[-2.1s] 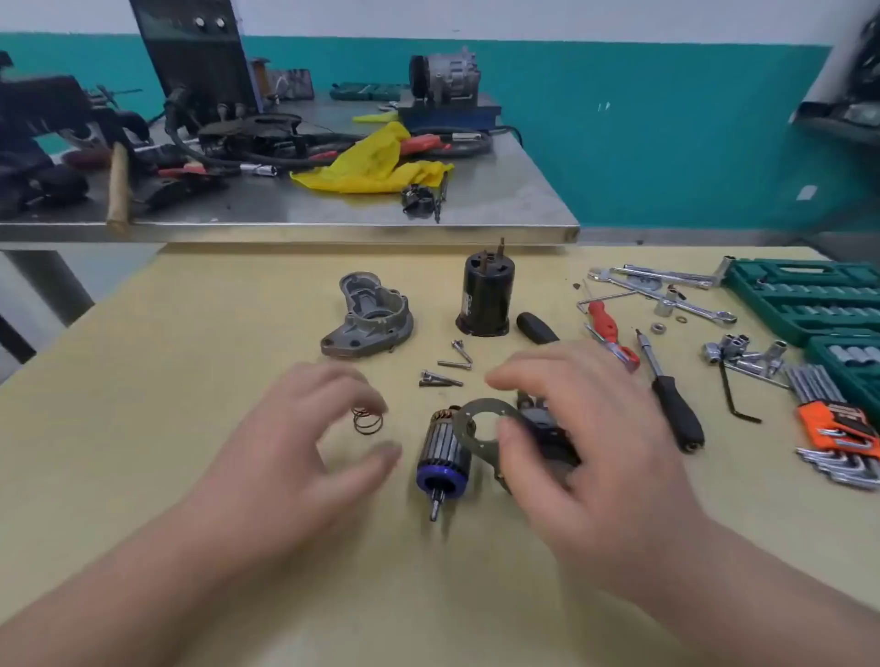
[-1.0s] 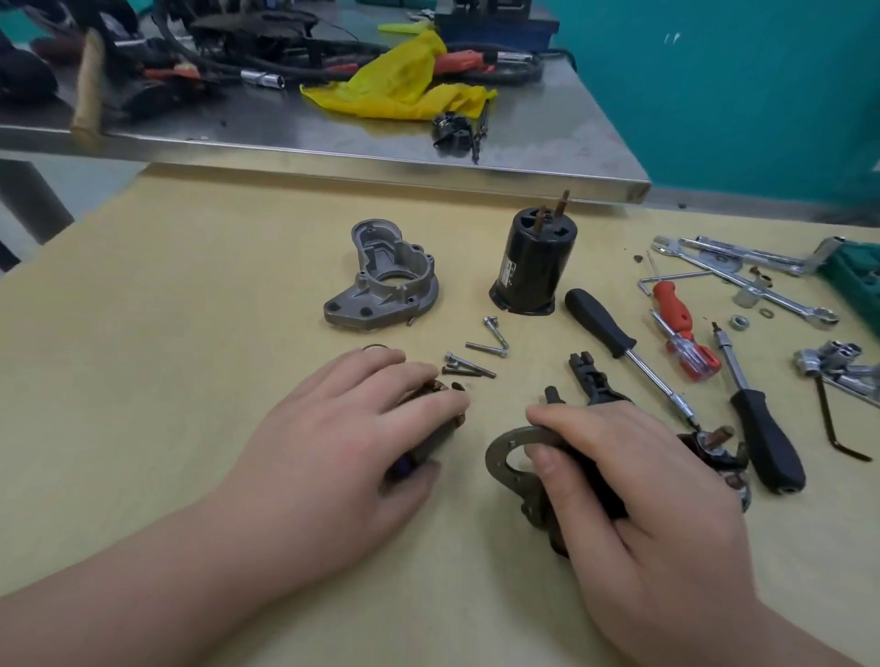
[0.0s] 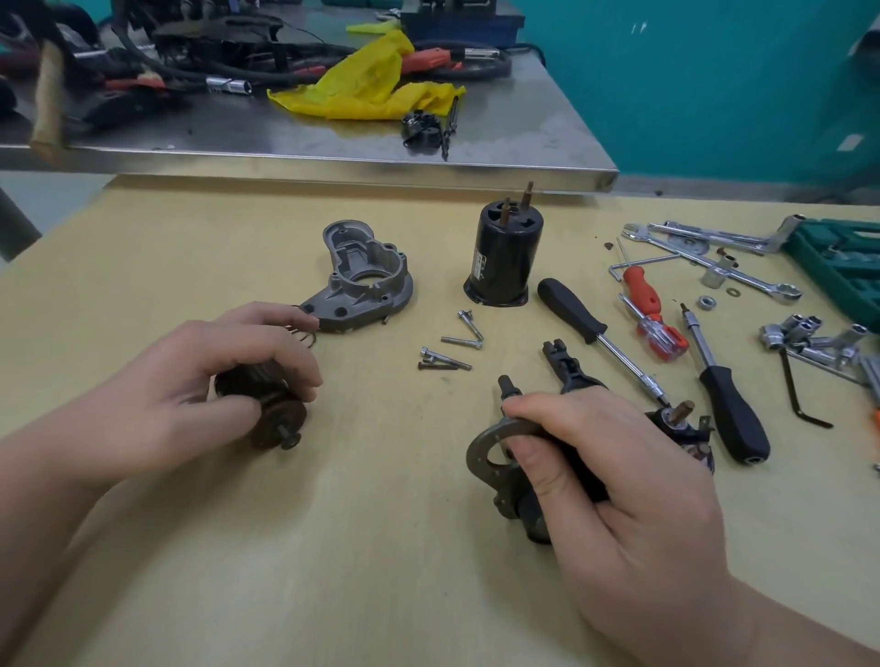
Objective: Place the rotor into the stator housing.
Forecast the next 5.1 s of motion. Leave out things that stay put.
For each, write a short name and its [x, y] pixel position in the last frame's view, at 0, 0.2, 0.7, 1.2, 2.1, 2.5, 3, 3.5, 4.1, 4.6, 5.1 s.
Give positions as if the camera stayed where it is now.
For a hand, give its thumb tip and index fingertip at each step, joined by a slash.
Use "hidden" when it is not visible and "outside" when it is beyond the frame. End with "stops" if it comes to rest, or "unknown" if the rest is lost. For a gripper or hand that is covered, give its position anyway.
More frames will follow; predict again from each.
pinion drive assembly with mounting plate: [520, 481] [520, 477] [522, 476] [399, 433] [334, 415] [291, 439] [286, 435] [298, 435] [304, 447] [320, 463] [380, 478]
silver fixing screw: [445, 359] [445, 359] [445, 359] [445, 359] [445, 359] [445, 359] [427, 349] [443, 354] hidden hidden hidden
left hand: [240, 414]/[311, 390] [294, 389]/[317, 383] [407, 441]/[425, 398] [378, 366]/[405, 334] [305, 383]/[361, 351] [257, 331]/[345, 363] [256, 321]/[334, 373] [265, 326]/[331, 357] [277, 340]/[339, 368] [298, 355]/[356, 386] [365, 394]/[415, 398]
right hand: [532, 434]/[511, 414] [527, 428]/[510, 409] [527, 420]/[512, 397] [448, 317]/[443, 306] [418, 243]/[408, 233] [473, 352]/[452, 346] [436, 336]/[431, 336] [471, 339]/[445, 342] [458, 342]/[443, 348] [423, 323]/[413, 334] [421, 409]/[418, 421]

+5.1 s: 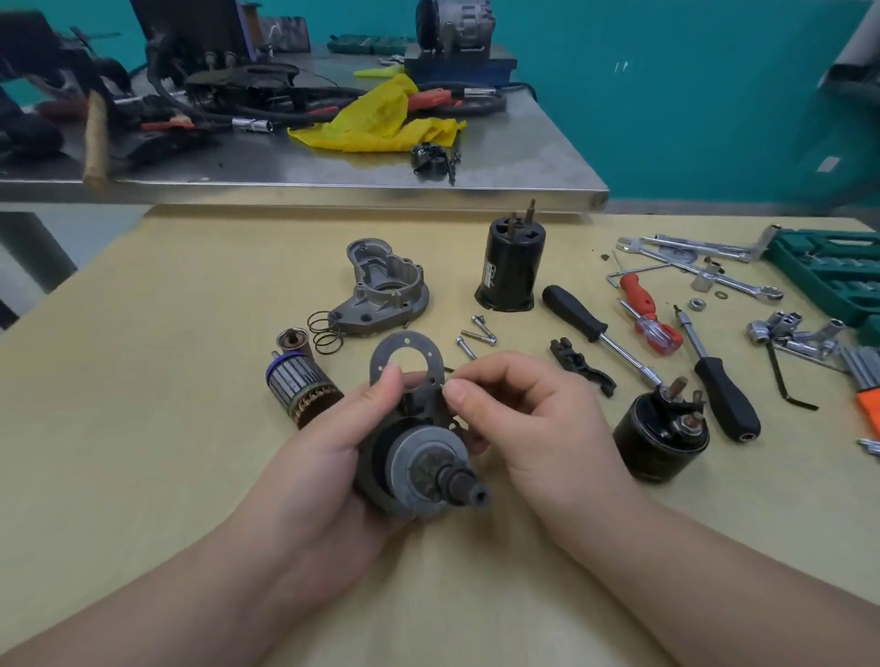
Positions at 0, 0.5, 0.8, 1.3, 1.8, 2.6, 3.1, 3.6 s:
pinion drive assembly with mounting plate: [415, 451] [425, 459] [410, 445] [404, 445] [414, 450] [506, 479] [485, 480] [468, 481]
short black solenoid switch: [660, 436] [660, 436] [660, 436] [660, 436] [660, 436] [660, 436] [697, 442] [819, 284]
left hand: [402, 376]/[442, 384] [424, 397]/[447, 385] [406, 392]/[433, 370] [405, 395]/[444, 401] [412, 396]/[450, 388] [519, 417]/[530, 346] [704, 476]/[728, 380] [853, 311]/[785, 239]
right hand: [450, 389]/[448, 398] [450, 391]/[452, 394] [451, 388]/[459, 397] [444, 392]/[451, 404] [434, 394]/[439, 415] [493, 384]/[435, 433] unknown

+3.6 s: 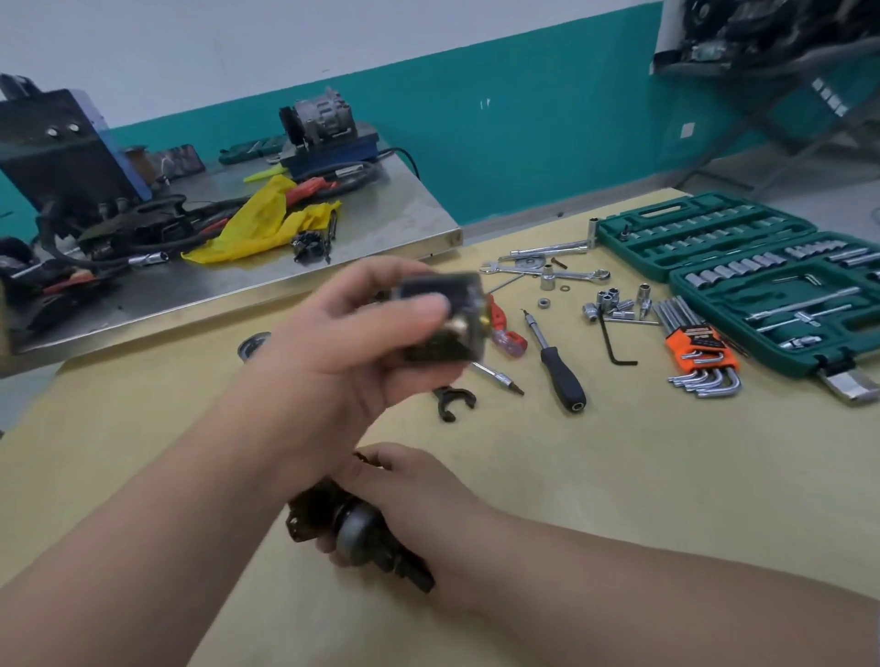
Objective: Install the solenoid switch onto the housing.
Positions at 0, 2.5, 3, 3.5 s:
pinion drive assembly with mounting plate: [346, 523] hidden hidden [321, 557]
short black solenoid switch: [437, 319] [270, 453] [271, 462] [267, 470]
left hand: [449, 334]/[439, 286] [232, 423]/[251, 432] [240, 430]/[246, 441] [234, 428]/[255, 426]

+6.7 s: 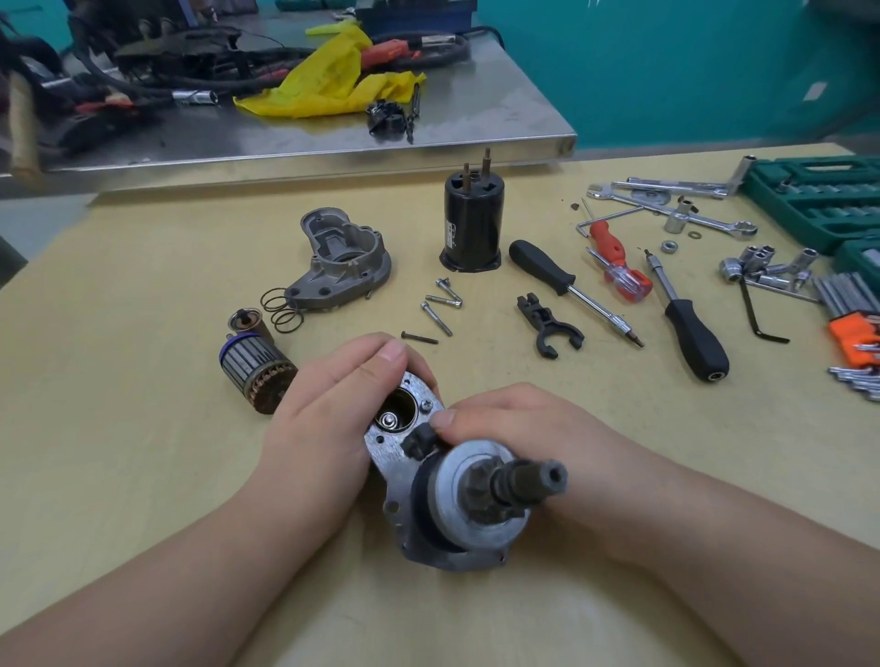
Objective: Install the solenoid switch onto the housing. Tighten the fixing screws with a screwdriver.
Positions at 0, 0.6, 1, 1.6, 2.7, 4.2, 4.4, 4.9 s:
pinion drive assembly with mounting plate: [451, 488] [461, 493] [463, 485] [474, 443] [476, 444] [466, 422] stops
short black solenoid switch: [393, 410] [407, 415] [404, 408] [411, 380] [392, 373] [397, 372] stops
silver fixing screw: [426, 407] hidden hidden hidden hidden [426, 363] stops
red-handled screwdriver: [605, 241] [605, 241] [605, 241] [605, 241] [605, 241] [604, 227] [612, 215] [553, 224]
left hand: [399, 350]/[423, 391] [414, 353]/[434, 389] [406, 349]/[431, 387] [405, 323]/[435, 359] [427, 347]/[432, 360] [389, 313]/[414, 312] [394, 318]/[424, 317] [401, 316]/[418, 311]
right hand: [412, 421]/[463, 477] [431, 403]/[447, 421] [426, 401]/[447, 407] [444, 380]/[449, 373] [439, 383]/[444, 367] [584, 230]/[592, 251] [618, 226]/[605, 226] [558, 178]/[560, 130]

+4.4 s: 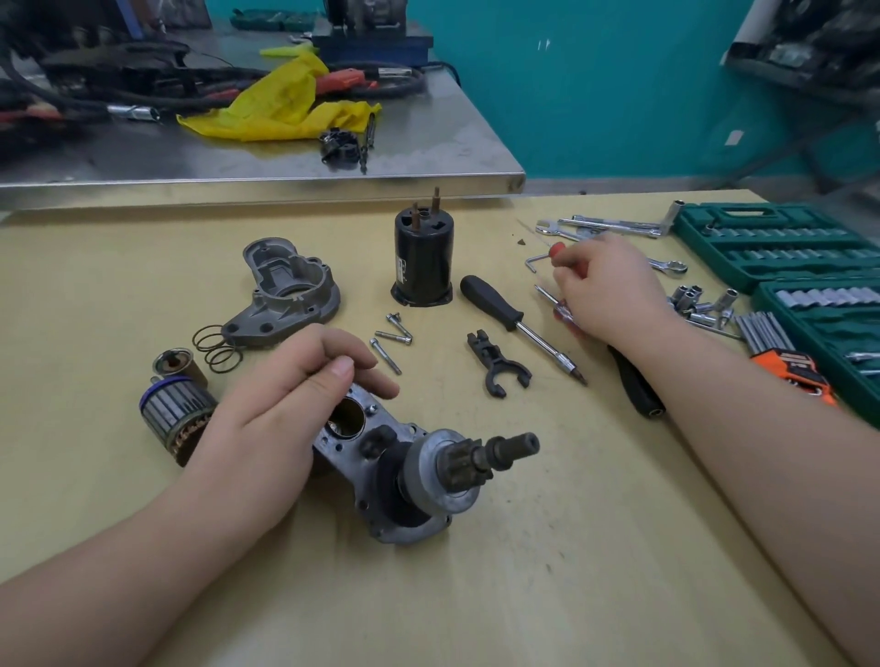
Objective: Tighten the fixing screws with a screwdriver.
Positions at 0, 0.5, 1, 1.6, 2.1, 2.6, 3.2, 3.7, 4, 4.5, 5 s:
pinion drive assembly with mounting plate: [413, 472] [411, 473] [412, 474] [411, 473] [413, 473] [411, 468] [401, 464] [402, 461] stops
red-handled screwdriver: [558, 253] [493, 279] [468, 317] [462, 323] [451, 329] [454, 369] [446, 323] [443, 320] stops
left hand: [336, 363]/[369, 360] [343, 362]/[362, 356] [340, 362]/[363, 355] [339, 363]/[364, 357] [342, 363]/[363, 356] [340, 360]/[372, 368] [316, 357]/[341, 341] [317, 358]/[343, 345] [318, 354]/[347, 342] stops
right hand: [564, 263]/[553, 262] [498, 231]/[498, 187] [482, 278]/[471, 231] [470, 289]/[460, 237] [463, 290]/[447, 197] [470, 307]/[451, 255] [490, 273]/[459, 199] [475, 276]/[473, 211] [487, 281]/[480, 200] [477, 281]/[485, 217] [475, 282]/[480, 227]

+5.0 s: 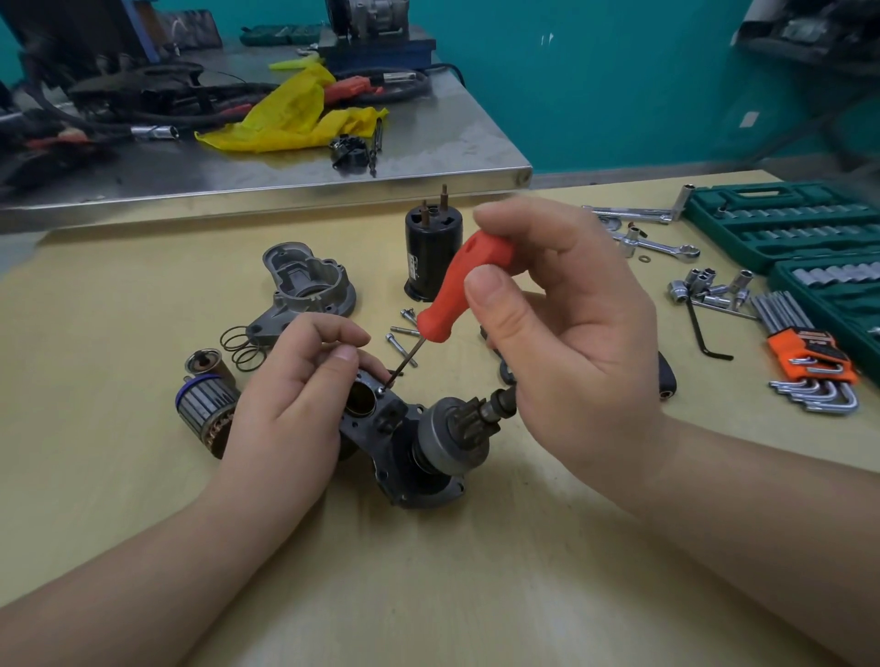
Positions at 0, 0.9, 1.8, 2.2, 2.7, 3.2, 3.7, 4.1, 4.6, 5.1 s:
right hand: [482, 269]/[484, 216] [486, 269]/[483, 220] [494, 268]/[489, 219] [494, 270]/[489, 225] [497, 270]/[492, 222] [484, 273]/[493, 229] [483, 272]/[500, 232] [477, 273]/[493, 227] [482, 270]/[493, 230] [478, 270]/[486, 226]

